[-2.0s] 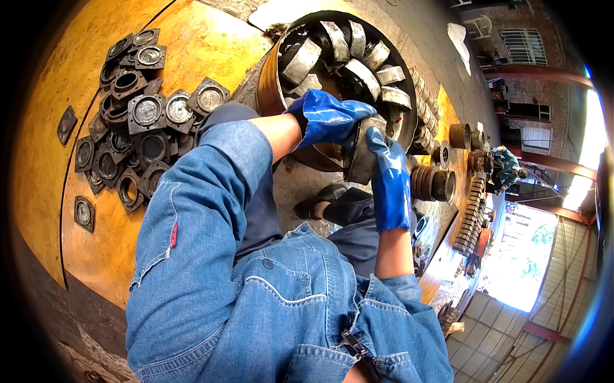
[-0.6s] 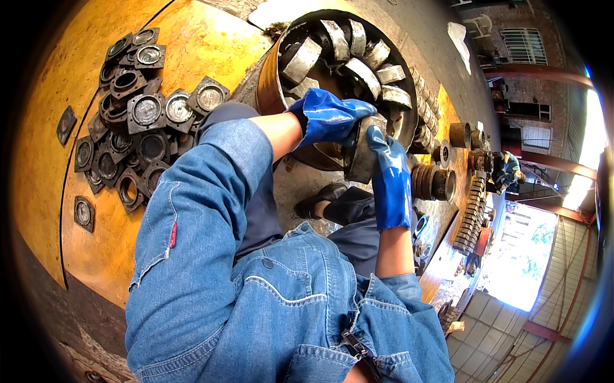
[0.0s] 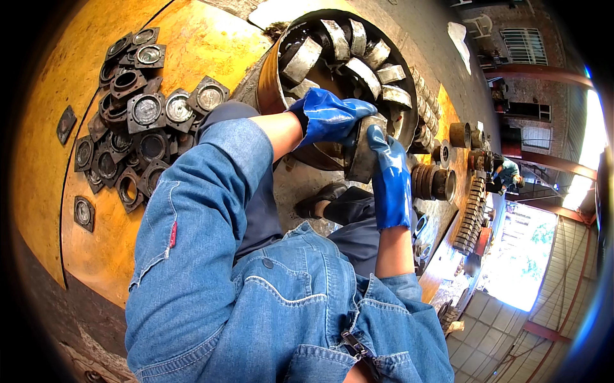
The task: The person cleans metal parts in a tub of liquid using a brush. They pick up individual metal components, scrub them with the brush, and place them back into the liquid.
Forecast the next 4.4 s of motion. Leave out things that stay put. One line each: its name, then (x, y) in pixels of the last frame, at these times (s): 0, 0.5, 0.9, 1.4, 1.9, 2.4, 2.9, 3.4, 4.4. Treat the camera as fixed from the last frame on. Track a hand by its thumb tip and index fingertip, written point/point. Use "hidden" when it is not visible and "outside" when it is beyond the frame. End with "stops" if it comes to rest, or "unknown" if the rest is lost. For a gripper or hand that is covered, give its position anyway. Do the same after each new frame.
dark square metal bearing housing: (366, 148) (359, 148) (346, 113) (358, 108) (454, 214) hidden hidden hidden hidden
silver-edged metal bearing housing: (301, 59) (301, 59) (301, 59) (301, 59) (301, 59) (301, 59) (301, 59) (287, 44) (336, 99)
left hand: (369, 119)/(376, 115) (367, 116)/(370, 132) (337, 90)/(342, 104) (345, 78)/(332, 87) (460, 211)/(445, 211) (405, 191)/(390, 186) (314, 78)/(293, 47) (285, 61)/(271, 45) (342, 113)/(323, 101)
right hand: (379, 132)/(376, 144) (368, 143)/(368, 145) (350, 134)/(358, 122) (388, 134)/(368, 134) (452, 224)/(445, 218) (417, 250)/(419, 250) (390, 140)/(389, 136) (365, 141)/(361, 141) (331, 169)/(328, 159)

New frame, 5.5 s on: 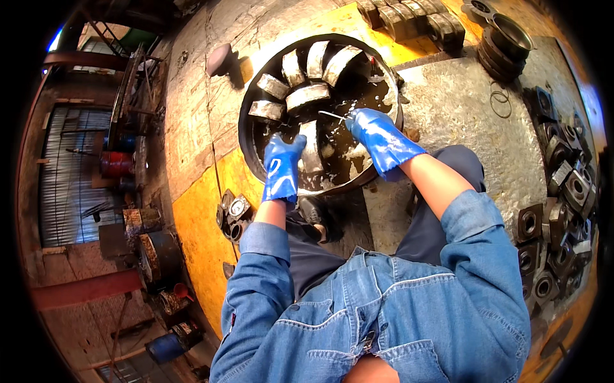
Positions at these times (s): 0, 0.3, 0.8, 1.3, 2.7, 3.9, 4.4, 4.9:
silver-edged metal bearing housing: (310, 146) (307, 140) (293, 149) (300, 143) (297, 145) (294, 140) (297, 141) (289, 152)
red-handled scrub brush: (371, 66) (371, 66) (371, 66) (371, 66) (371, 66) hidden (404, 72) (319, 123)
thin metal pick: (335, 116) (330, 139) (324, 147) (333, 148) (332, 160) (384, 68) hidden hidden
left hand: (309, 133)/(296, 139) (322, 152)/(302, 150) (297, 161)/(286, 161) (305, 156)/(295, 155) (300, 158)/(291, 156) (287, 138)/(299, 148) (282, 146)/(293, 153) (274, 156)/(277, 151)
right hand: (353, 136)/(353, 130) (351, 156)/(350, 147) (344, 156)/(345, 153) (351, 151)/(354, 149) (350, 165)/(352, 161) (376, 89)/(385, 84) (387, 80)/(390, 84) (323, 112)/(321, 113)

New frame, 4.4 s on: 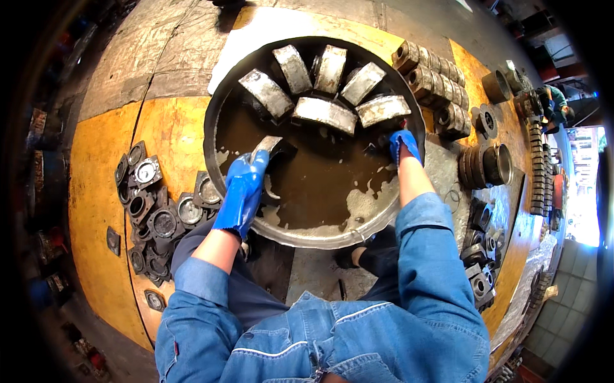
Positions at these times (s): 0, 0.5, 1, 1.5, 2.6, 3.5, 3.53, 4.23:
silver-edged metal bearing housing: (272, 158) (257, 168) (256, 165) (258, 166) (260, 169) (259, 170) (261, 168) (240, 168)
red-handled scrub brush: (395, 137) (324, 170) (294, 157) (296, 155) (288, 207) (296, 209) (300, 211) (271, 168)
left hand: (252, 155)/(255, 166) (237, 165)/(239, 157) (234, 169)/(235, 151) (239, 165)/(238, 152) (234, 164)/(238, 145) (242, 157)/(241, 152) (243, 156)/(241, 152) (211, 175)/(216, 152)
right hand: (373, 133)/(372, 137) (335, 153)/(325, 148) (291, 148)/(287, 150) (296, 141)/(292, 143) (288, 200)/(290, 204) (292, 191)/(293, 197) (295, 190)/(294, 196) (274, 160)/(264, 156)

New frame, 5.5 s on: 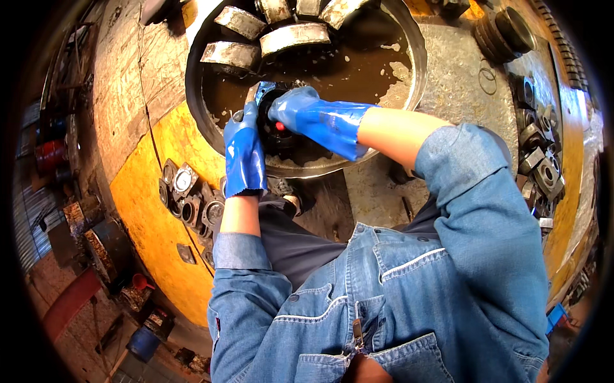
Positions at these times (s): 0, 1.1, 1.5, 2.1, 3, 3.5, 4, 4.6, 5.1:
red-handled scrub brush: (278, 121) (286, 95) (283, 127) (283, 115) (283, 98) (268, 122) (280, 110) (293, 96) (283, 86)
left hand: (251, 102)/(260, 106) (249, 130)/(247, 107) (250, 124)/(251, 107) (257, 117)/(260, 103) (254, 108)/(261, 107) (247, 127)/(251, 107) (261, 114)/(263, 101) (251, 120)/(253, 108) (253, 127)/(254, 104)
right hand: (286, 124)/(282, 120) (287, 104)/(273, 104) (287, 124)/(289, 121) (284, 127)/(285, 125) (277, 111)/(285, 95) (288, 121)/(289, 117) (279, 127)/(283, 123) (289, 108)/(288, 95) (281, 101)/(283, 96)

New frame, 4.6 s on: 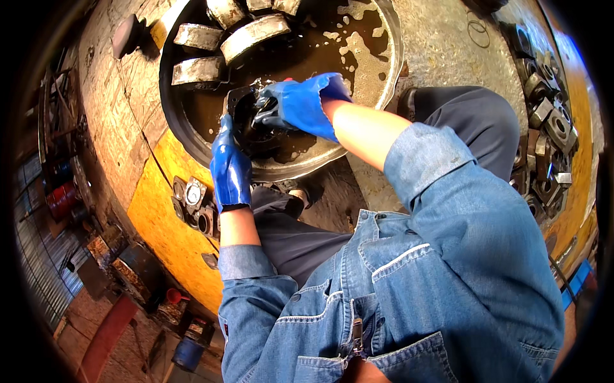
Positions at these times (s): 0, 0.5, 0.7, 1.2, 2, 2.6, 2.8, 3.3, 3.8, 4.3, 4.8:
silver-edged metal bearing housing: (250, 120) (251, 121) (252, 123) (246, 116) (251, 114) (247, 117) (243, 116) (249, 104) (246, 102) (243, 105) (249, 101)
red-handled scrub brush: (272, 94) (260, 86) (238, 93) (255, 91) (278, 89) (274, 138) (291, 136) (268, 92) (283, 109) (275, 75) (280, 102)
left hand: (234, 129)/(235, 115) (237, 135)/(234, 113) (233, 140)/(229, 114) (243, 132)/(238, 106) (241, 141)/(236, 109) (240, 125)/(243, 107) (234, 111)/(247, 108) (238, 106)/(252, 107) (237, 106)/(255, 106) (242, 109)/(256, 105) (253, 103)/(262, 108)
right hand: (269, 107)/(267, 94) (260, 101)/(262, 95) (249, 116)/(253, 112) (267, 131)/(269, 125) (259, 106)/(255, 97) (272, 132)/(273, 126) (267, 135)/(271, 124) (261, 118)/(260, 110) (283, 101)/(272, 95) (267, 81)/(266, 86) (287, 106)/(288, 95)

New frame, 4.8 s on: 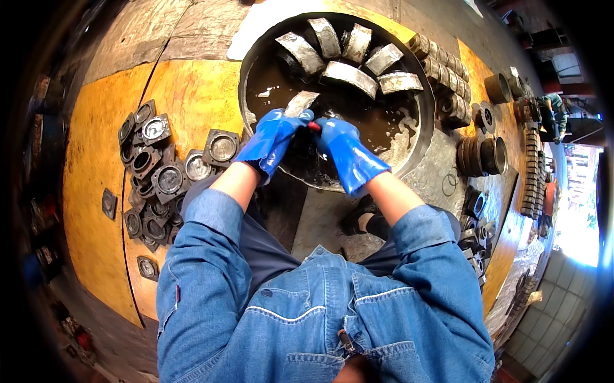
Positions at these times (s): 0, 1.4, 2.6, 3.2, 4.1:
silver-edged metal bearing housing: (303, 108) (309, 108) (307, 107) (309, 108) (329, 119)
red-handled scrub brush: (313, 128) (328, 134) (332, 125) (360, 127) (385, 129)
left hand: (309, 113)/(302, 120) (318, 116)/(296, 117) (316, 116)/(298, 118) (321, 119)/(304, 116) (320, 137)/(309, 115)
right hand: (317, 135)/(320, 129) (326, 126)/(323, 115) (325, 122)/(325, 113) (349, 121)/(346, 125) (385, 125)/(379, 123)

